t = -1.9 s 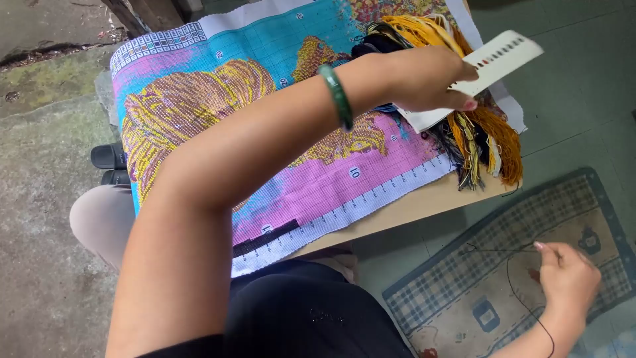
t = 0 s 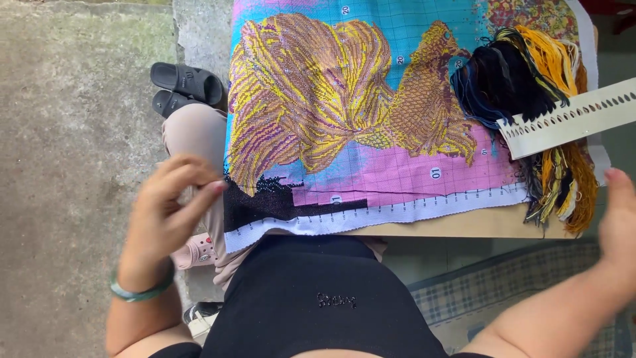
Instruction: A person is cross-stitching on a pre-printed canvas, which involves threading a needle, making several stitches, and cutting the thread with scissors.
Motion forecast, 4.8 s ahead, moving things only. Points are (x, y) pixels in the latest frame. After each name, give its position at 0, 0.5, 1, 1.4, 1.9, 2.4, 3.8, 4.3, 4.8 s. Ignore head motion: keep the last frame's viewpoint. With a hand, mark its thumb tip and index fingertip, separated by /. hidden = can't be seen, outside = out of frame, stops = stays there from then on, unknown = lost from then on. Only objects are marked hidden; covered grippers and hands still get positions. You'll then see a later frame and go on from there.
length of black embroidery thread: (397, 195) (359, 190) (344, 186) stops
left hand: (223, 185)/(219, 189) (342, 105)/(341, 117) (350, 85)/(355, 100) (349, 91)/(352, 99) (361, 114)/(361, 96) (361, 107)/(365, 106) (353, 103)/(359, 108) (333, 85)/(338, 87) (350, 104)/(354, 106)
right hand: (612, 171)/(606, 175) (404, 131)/(410, 116) (384, 90)/(383, 86) (361, 102)/(357, 92) (367, 100)/(370, 99) (385, 94)/(378, 90) (367, 106)/(360, 102) (340, 123)/(335, 112) (359, 114)/(351, 104)

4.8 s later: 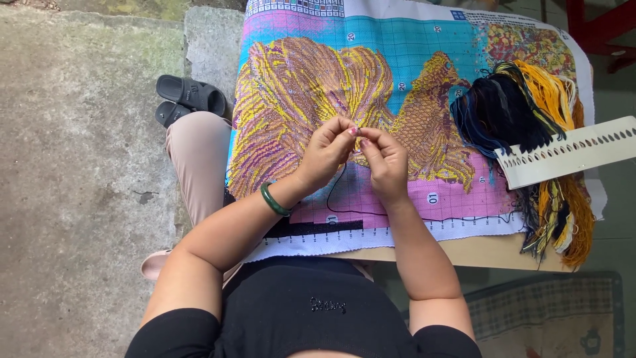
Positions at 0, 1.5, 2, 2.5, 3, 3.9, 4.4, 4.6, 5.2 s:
length of black embroidery thread: (341, 211) (391, 156) (377, 149) (367, 144) (370, 142) (376, 152) (377, 153) (375, 155) (369, 152)
left hand: (353, 129)/(358, 131) (363, 133)/(363, 144) (355, 138)/(371, 121) (356, 145)/(371, 121) (361, 146)/(370, 122) (357, 154)/(374, 141) (365, 161)/(363, 159) (366, 163)/(363, 158) (364, 159)/(363, 152)
right hand: (362, 140)/(355, 129) (607, 190)/(634, 193) (407, 154)/(401, 152) (382, 147)/(380, 144) (385, 144)/(393, 147) (400, 144)/(403, 148) (407, 152)/(411, 155) (396, 156)/(405, 160) (380, 153)/(388, 158)

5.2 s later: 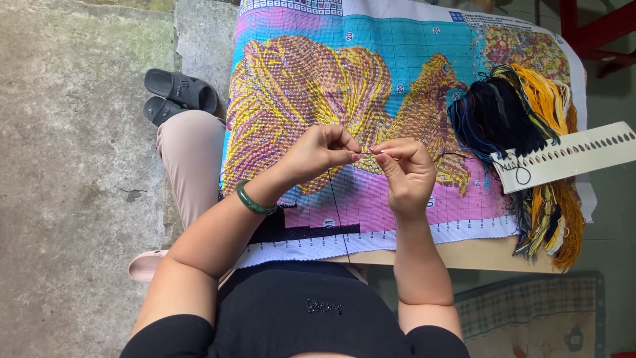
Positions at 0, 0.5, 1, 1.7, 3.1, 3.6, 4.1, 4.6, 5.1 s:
right hand: (378, 154)/(386, 158) (374, 149)/(382, 154) (370, 150)/(378, 152) (383, 145)/(388, 150) (365, 152)/(363, 151) stops

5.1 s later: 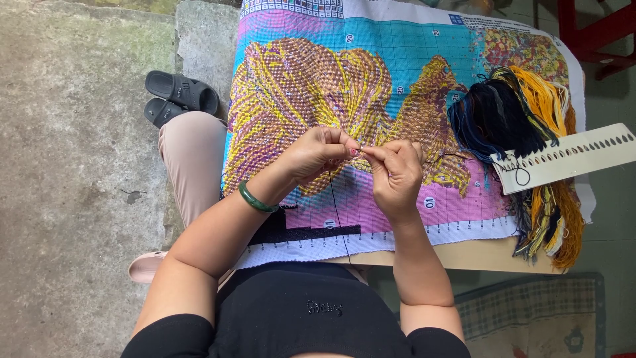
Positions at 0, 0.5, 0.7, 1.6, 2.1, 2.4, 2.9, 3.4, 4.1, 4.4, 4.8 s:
left hand: (356, 154)/(354, 151) (357, 155)/(355, 152) (356, 155)/(355, 152) (356, 152)/(356, 147) (359, 153)/(363, 140) (361, 151)/(364, 144) (358, 149)/(360, 147) (354, 151)/(355, 149) (355, 148)/(357, 149) (355, 145)/(356, 146) (354, 145)/(356, 144)
right hand: (365, 153)/(363, 151) (366, 152)/(364, 150) (365, 153)/(363, 151) (364, 153)/(363, 152) (367, 151)/(368, 142) (371, 150)/(373, 140) (369, 151)/(368, 145) (361, 153)/(359, 153) (354, 157)/(371, 139) (353, 159)/(371, 140) (351, 161)/(372, 138)

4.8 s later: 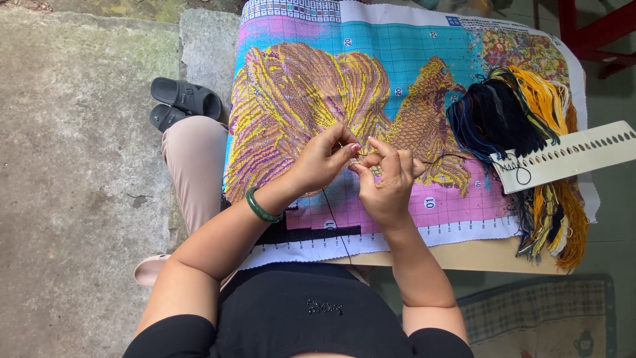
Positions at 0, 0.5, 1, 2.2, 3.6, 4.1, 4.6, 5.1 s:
left hand: (354, 148)/(355, 146) (357, 147)/(363, 132) (355, 144)/(354, 119) (350, 136)/(337, 101) (362, 151)/(362, 151) (362, 155)/(362, 150) (364, 163)/(365, 159) (357, 145)/(356, 148)
right hand: (350, 163)/(370, 140) (348, 165)/(367, 141) (348, 165)/(368, 143) (365, 158)/(365, 156) (385, 153)/(381, 152) (376, 153)/(377, 152) stops

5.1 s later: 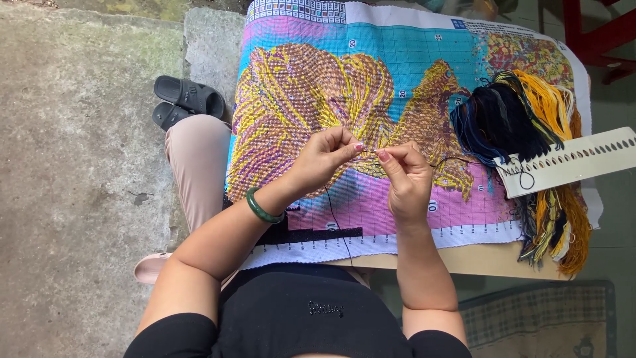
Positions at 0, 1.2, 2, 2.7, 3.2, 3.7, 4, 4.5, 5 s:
left hand: (361, 145)/(360, 149) (355, 136)/(352, 141) (364, 143)/(362, 149) (364, 144)/(363, 151) (366, 151)/(365, 158) (367, 153)/(368, 160) (364, 150)/(365, 159) (342, 141)/(348, 162) (308, 128)/(323, 143)
right hand: (381, 153)/(377, 152) (374, 160)/(372, 158) (368, 158)/(371, 160) (369, 156)/(371, 157) (370, 156)/(373, 156) (372, 159)/(373, 155) (372, 160)/(373, 156) (390, 170)/(395, 178) (404, 180)/(410, 191)

